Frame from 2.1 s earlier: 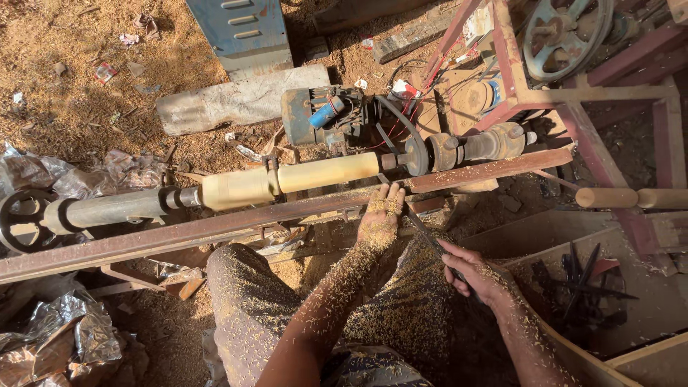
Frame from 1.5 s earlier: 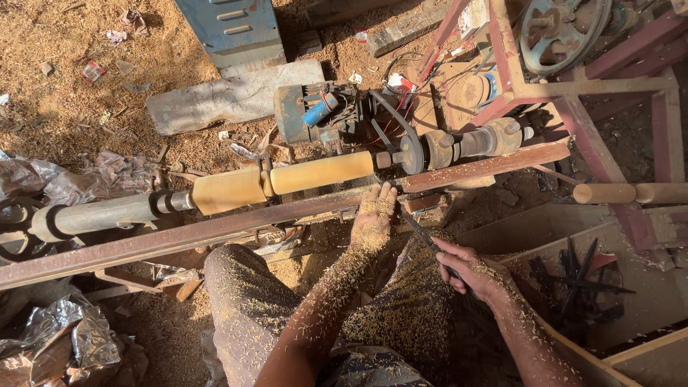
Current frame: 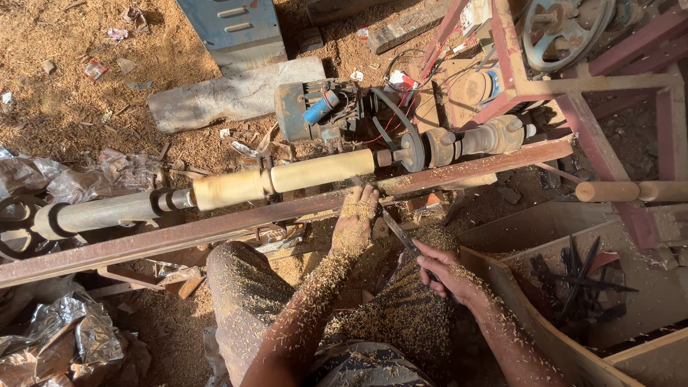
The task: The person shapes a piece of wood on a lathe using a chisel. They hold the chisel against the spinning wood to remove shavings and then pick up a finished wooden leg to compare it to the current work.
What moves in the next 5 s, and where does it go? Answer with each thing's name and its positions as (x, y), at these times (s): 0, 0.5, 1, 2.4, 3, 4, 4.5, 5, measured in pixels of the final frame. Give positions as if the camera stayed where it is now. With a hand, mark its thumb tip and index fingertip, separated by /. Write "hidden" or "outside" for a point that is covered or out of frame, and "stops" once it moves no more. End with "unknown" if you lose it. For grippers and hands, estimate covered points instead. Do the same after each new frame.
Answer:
long metal chisel: (402, 235) (394, 240) (361, 238) (420, 249) (410, 255) (372, 248) stops
left hand: (360, 220)/(357, 187) (346, 215)/(347, 188) (316, 246)/(322, 230) (359, 265)/(369, 264) (344, 279)/(343, 271) (358, 235)/(362, 203) (352, 231)/(362, 202) (349, 232)/(359, 201)
right hand: (421, 261)/(417, 241) (410, 262)/(405, 243) (385, 280)/(382, 257) (428, 302)/(433, 285) (420, 303)/(410, 288) (387, 296)/(386, 274) stops

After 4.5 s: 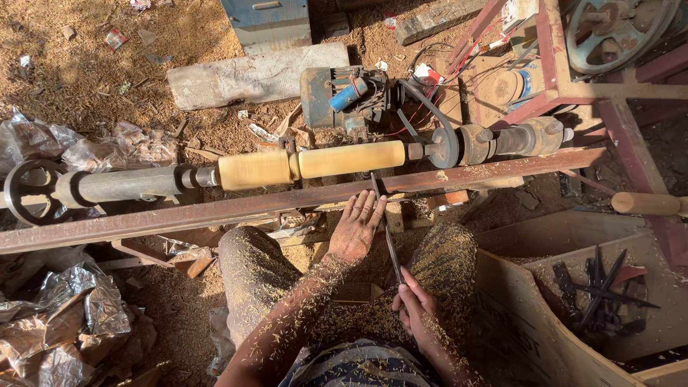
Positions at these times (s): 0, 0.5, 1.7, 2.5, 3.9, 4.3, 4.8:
long metal chisel: (389, 241) (388, 241) (402, 235) (404, 232) (392, 250) (388, 249) (386, 250)
left hand: (369, 225)/(382, 195) (365, 226)/(379, 194) (379, 226)/(399, 195) (389, 221)/(396, 190) (359, 265)/(359, 245) (370, 260)/(366, 260) (365, 250)/(360, 234)
right hand: (404, 287)/(403, 266) (402, 289)/(401, 268) (416, 283)/(418, 263) (421, 279)/(421, 258) (406, 294)/(401, 278) (400, 294)/(395, 278) (395, 296)/(389, 281)

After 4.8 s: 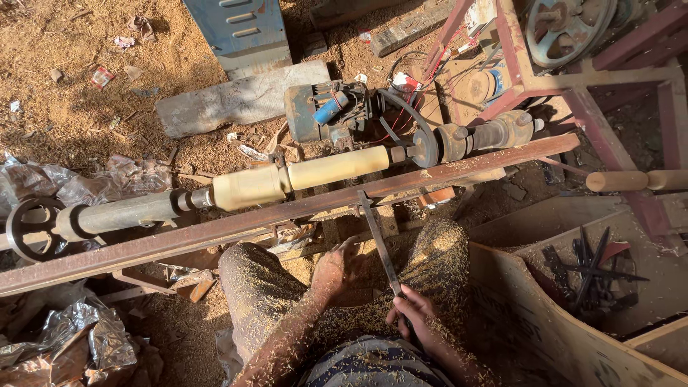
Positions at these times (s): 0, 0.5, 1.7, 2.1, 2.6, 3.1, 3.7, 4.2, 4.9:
long metal chisel: (384, 254) (356, 269) hidden hidden hidden (65, 359) (162, 351) (210, 301) (226, 284)
finished turned wooden leg: hidden hidden outside outside outside (558, 78) (282, 269) (306, 232) (313, 210)
left hand: (363, 255)/(358, 240) (334, 255)/(339, 221) unknown
right hand: (397, 297)/(390, 284) (378, 305)/(374, 291) outside outside outside unknown

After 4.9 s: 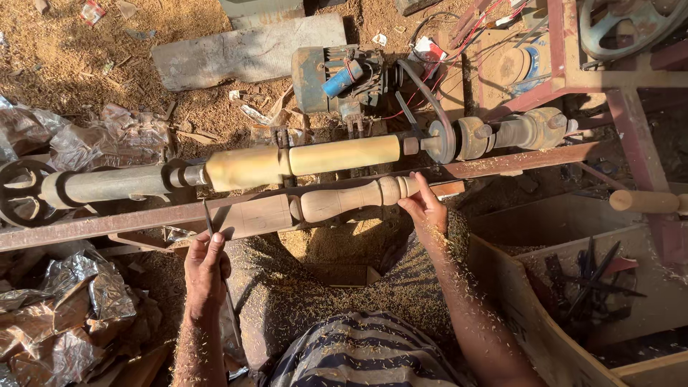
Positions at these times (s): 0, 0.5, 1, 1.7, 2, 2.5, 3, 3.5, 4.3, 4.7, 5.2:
long metal chisel: (220, 271) (219, 266) (212, 259) (213, 258) (212, 252) (203, 260) (207, 260) (207, 261) (206, 255) (201, 258) (207, 249)
finished turned wooden leg: (314, 205) (310, 195) (304, 190) (304, 193) (303, 189) (294, 193) (296, 193) (297, 190) (299, 190) (295, 190) (302, 185)
left hand: (217, 236)/(220, 231) (214, 226)/(218, 213) (208, 221)/(217, 218) (210, 217)/(217, 213) (217, 213)/(224, 209) (209, 221)/(215, 220) (204, 220)/(213, 218) (202, 219)/(213, 218) (204, 216)/(216, 218) (198, 220)/(205, 217) (207, 211)/(218, 209)
right hand: (401, 199)/(416, 174) (392, 195)/(411, 172) (386, 192)/(405, 171) (389, 195)/(404, 173) (391, 191)/(400, 171) (384, 191)/(394, 171) (382, 193)/(399, 174) (380, 192)/(399, 173) (380, 191)/(401, 176) (376, 188)/(396, 173) (383, 188)/(398, 174)

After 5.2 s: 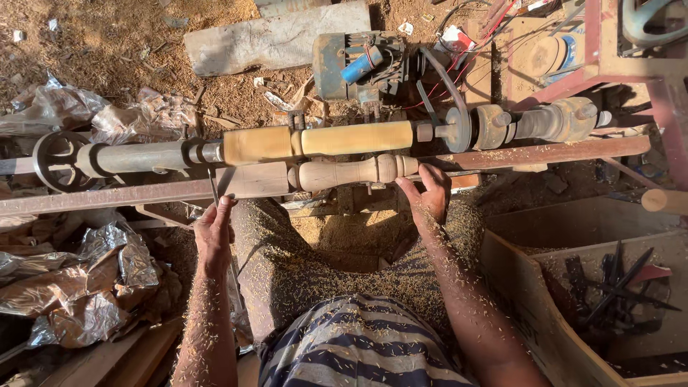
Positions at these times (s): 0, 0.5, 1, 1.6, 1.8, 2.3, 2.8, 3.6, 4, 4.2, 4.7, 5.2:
long metal chisel: (225, 239) (231, 237) (220, 250) (219, 249) (220, 250) (220, 248) (219, 246) (219, 245) (219, 251) (214, 273) (258, 235) (259, 239)
finished turned wooden leg: (315, 175) (321, 175) (308, 181) (308, 180) (308, 180) (308, 179) (308, 180) (310, 180) (310, 186) (309, 199) (297, 222) (295, 231)
left hand: (224, 201)/(235, 200) (229, 203)/(240, 203) (216, 211)/(227, 209) (217, 210)/(227, 207) (217, 210)/(227, 208) (217, 208)/(229, 209) (216, 208)/(228, 206) (218, 206)/(228, 203) (220, 215)/(227, 213) (213, 238)/(211, 223) (266, 227)/(262, 224) (269, 228)/(267, 223)
right hand: (397, 177)/(413, 164) (401, 178)/(420, 162) (392, 180)/(408, 165) (392, 180)/(409, 164) (392, 181)/(408, 164) (392, 181)/(410, 165) (393, 182)/(409, 166) (393, 180)/(409, 165) (397, 184)/(417, 167) (404, 196)/(409, 179) (374, 224)/(367, 213) (343, 269)/(350, 235)

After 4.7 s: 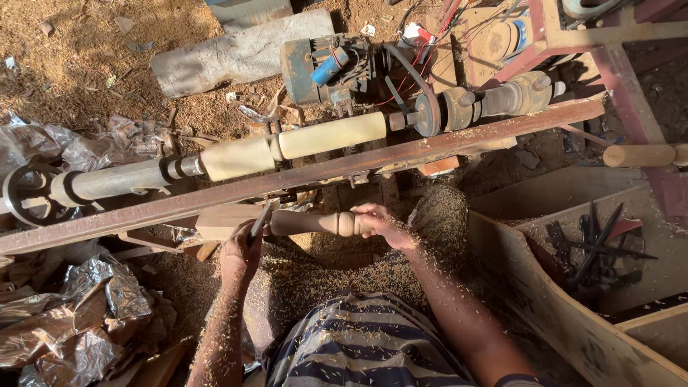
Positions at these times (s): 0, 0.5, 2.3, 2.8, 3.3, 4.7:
long metal chisel: (252, 239) (252, 241) hidden (249, 287) (276, 271) (423, 156)
finished turned wooden leg: (288, 223) (288, 232) (683, 134) (632, 48) hidden hidden
right hand: (363, 216)/(357, 208) (339, 265)/(343, 232) (595, 169)/(589, 170) (570, 99)/(587, 108) (514, 183)/(518, 171) (339, 176)/(344, 180)

